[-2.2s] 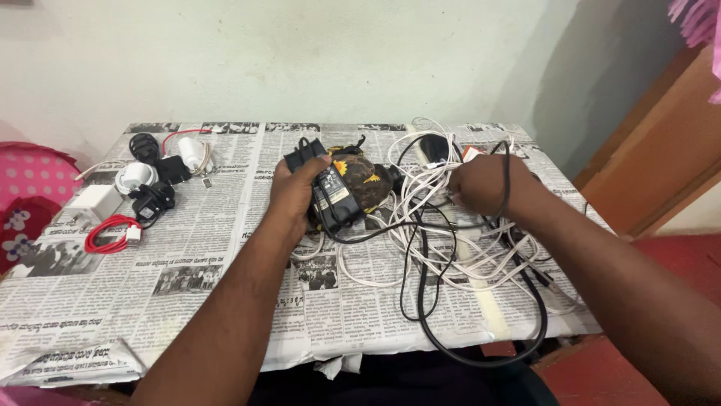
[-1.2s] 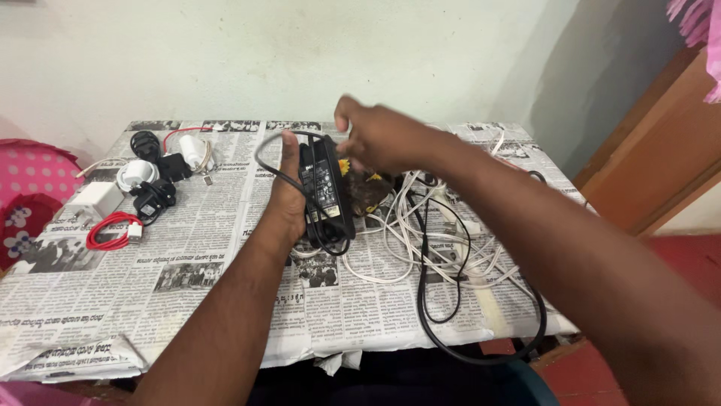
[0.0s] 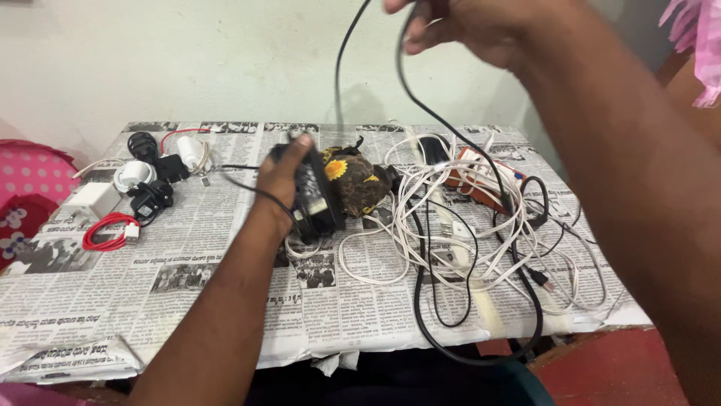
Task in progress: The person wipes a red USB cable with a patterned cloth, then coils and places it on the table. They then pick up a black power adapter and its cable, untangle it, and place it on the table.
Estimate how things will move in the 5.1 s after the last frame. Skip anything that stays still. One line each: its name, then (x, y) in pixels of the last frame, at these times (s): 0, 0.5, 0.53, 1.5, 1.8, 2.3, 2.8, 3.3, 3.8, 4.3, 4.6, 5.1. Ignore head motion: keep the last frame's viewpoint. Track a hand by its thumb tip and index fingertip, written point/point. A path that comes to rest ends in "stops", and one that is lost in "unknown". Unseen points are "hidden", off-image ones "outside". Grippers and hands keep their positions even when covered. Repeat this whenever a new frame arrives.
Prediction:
black power adapter with thin cable: (309, 189) (333, 209) (333, 209) (315, 183) (310, 181) (318, 197) (308, 194) (321, 200) (309, 202) (346, 203) (413, 205) (400, 205)
thick black power cord: (475, 338) (475, 338) (475, 338) (475, 338) (475, 338) (475, 338) (475, 338) (475, 338) (440, 323) (409, 183) (388, 114) (372, 119)
sunflower-patterned cloth: (356, 182) (356, 182) (356, 182) (356, 182) (356, 182) (356, 182) (356, 182) (356, 182) (356, 182) (366, 175) (403, 163) (383, 162)
tangled white cables: (453, 220) (453, 220) (453, 220) (453, 220) (453, 220) (453, 220) (453, 220) (453, 220) (453, 220) (439, 221) (457, 206) (461, 202)
left hand: (304, 138)/(307, 152) (310, 143)/(345, 149) (311, 142)/(344, 152) (283, 136)/(304, 145) (277, 127)/(308, 141) (308, 135)/(317, 138) (292, 137)/(285, 150) (305, 174)/(284, 167) (268, 226)/(267, 228) (334, 204)/(335, 193) (386, 195)/(393, 180) (347, 140)/(337, 124)

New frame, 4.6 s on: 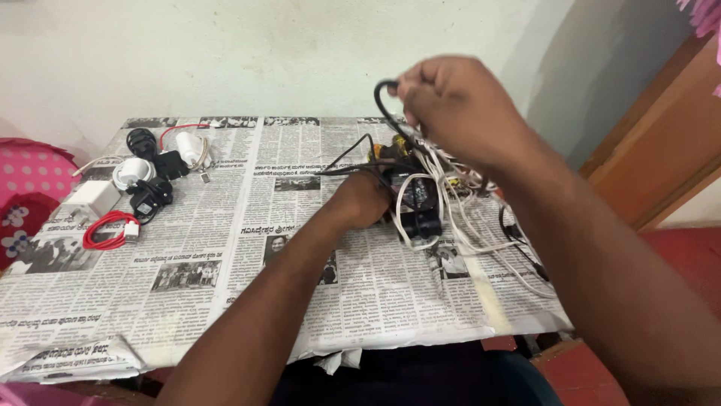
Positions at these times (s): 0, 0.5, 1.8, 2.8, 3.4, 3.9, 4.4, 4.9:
black power adapter with thin cable: (416, 201) (401, 202) stops
thick black power cord: (389, 107) (372, 113) (308, 136) (297, 150) (273, 125) (332, 144) (296, 148) (303, 148)
sunflower-patterned cloth: (406, 158) (383, 157) (383, 157) (383, 157) (383, 157) (383, 157) (425, 163) (386, 156)
tangled white cables: (460, 203) (464, 199) (464, 199) (472, 172) (457, 182) (460, 184) (455, 187) (460, 177)
left hand: (389, 191)/(395, 175) (347, 135)/(337, 119) (224, 107)/(242, 108) (299, 142)/(312, 134) (333, 106)/(338, 102) (354, 86)/(357, 97) (301, 101)/(309, 102) (309, 93)/(322, 99)
right hand: (408, 87)/(402, 104) (373, 91)/(365, 63) (423, 168)/(434, 170) (389, 166)/(390, 146) (413, 169)/(414, 133) (426, 170)/(415, 162) (452, 183)/(443, 160) (433, 154)/(424, 149)

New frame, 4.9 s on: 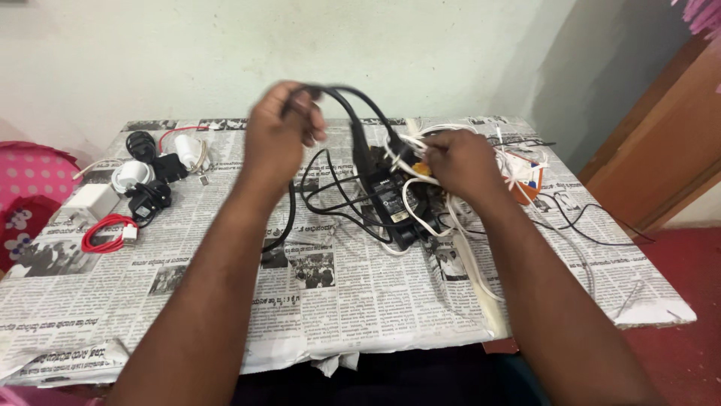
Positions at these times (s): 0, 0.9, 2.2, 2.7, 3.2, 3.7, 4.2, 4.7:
black power adapter with thin cable: (391, 206) (391, 206) (408, 187) (442, 205) stops
thick black power cord: (299, 152) (317, 166) (269, 154) (314, 202) (273, 186) (280, 189) (263, 195) (270, 196)
sunflower-patterned cloth: (417, 168) (417, 168) (417, 168) (417, 168) (406, 136) (425, 98) (393, 214) (416, 178)
tangled white cables: (456, 180) (471, 176) (460, 163) (492, 180) stops
left hand: (304, 97)/(318, 102) (301, 104)/(314, 105) (237, 108)/(251, 107) (327, 161)/(326, 154) (332, 178)/(331, 178) (348, 203)/(350, 179) (319, 151)/(312, 169) (333, 181)/(329, 154)
right hand: (430, 157)/(422, 151) (384, 152)/(376, 141) (432, 207)/(409, 196) (393, 129)/(402, 143) (412, 121)/(413, 127) (443, 5)/outside (392, 178)/(382, 151) (433, 154)/(438, 121)

